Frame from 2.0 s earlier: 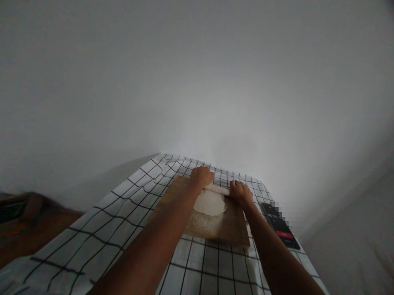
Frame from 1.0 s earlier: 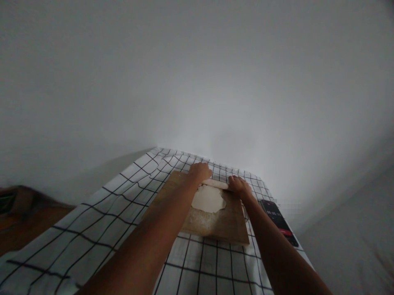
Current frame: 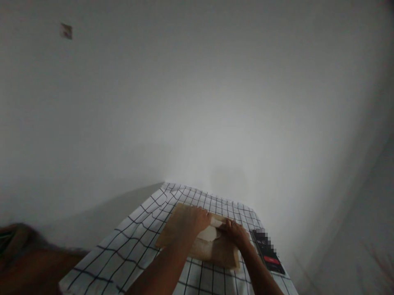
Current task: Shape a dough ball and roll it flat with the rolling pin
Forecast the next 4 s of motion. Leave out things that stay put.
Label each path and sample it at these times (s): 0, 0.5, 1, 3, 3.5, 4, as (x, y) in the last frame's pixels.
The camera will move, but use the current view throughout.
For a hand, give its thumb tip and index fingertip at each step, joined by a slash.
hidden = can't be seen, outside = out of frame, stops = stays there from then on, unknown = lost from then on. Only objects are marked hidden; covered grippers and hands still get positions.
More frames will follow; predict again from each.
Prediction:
wooden rolling pin: (217, 223) (217, 227) (217, 233) (217, 221) (216, 222) (216, 224)

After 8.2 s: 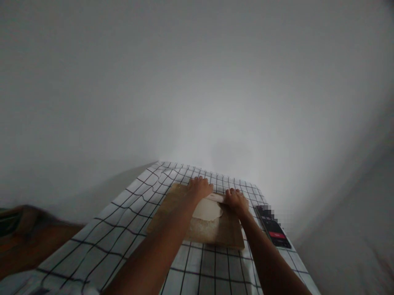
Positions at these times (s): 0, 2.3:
wooden rolling pin: (217, 198) (214, 208)
left hand: (211, 184)/(206, 185) (207, 199)/(204, 199)
right hand: (229, 195)/(229, 195) (228, 209)/(223, 207)

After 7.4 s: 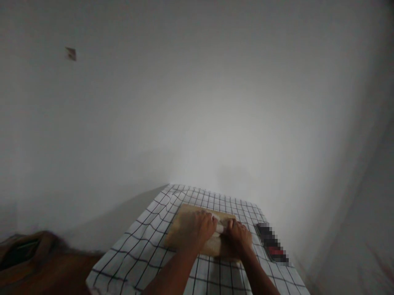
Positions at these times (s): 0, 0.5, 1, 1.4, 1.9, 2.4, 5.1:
wooden rolling pin: (220, 229) (221, 223) (222, 218) (222, 215) (222, 215) (222, 218) (223, 221)
left hand: (213, 218)/(212, 220) (215, 209)/(213, 213) (216, 199)/(212, 205) (216, 198)/(212, 202) (214, 202)/(210, 203) (214, 207)/(211, 211) (217, 205)/(213, 209)
right hand: (232, 226)/(231, 226) (232, 218)/(231, 219) (232, 209)/(233, 214) (233, 207)/(233, 212) unknown

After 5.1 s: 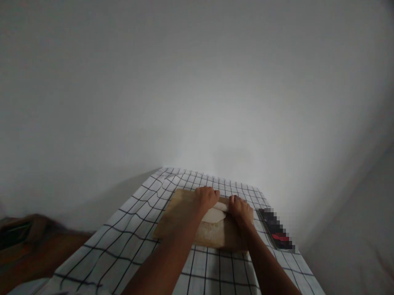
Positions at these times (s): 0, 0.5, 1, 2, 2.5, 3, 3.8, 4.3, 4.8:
wooden rolling pin: (222, 206) (223, 202) (223, 199) (223, 205) (224, 212) (223, 222) (223, 215) (222, 210) (223, 207)
right hand: (233, 199)/(233, 202) (233, 193)/(233, 198) (232, 192)/(232, 195) (233, 207)/(231, 206) (234, 214)/(231, 212) (231, 224)/(231, 223) (235, 209)/(233, 210) unknown

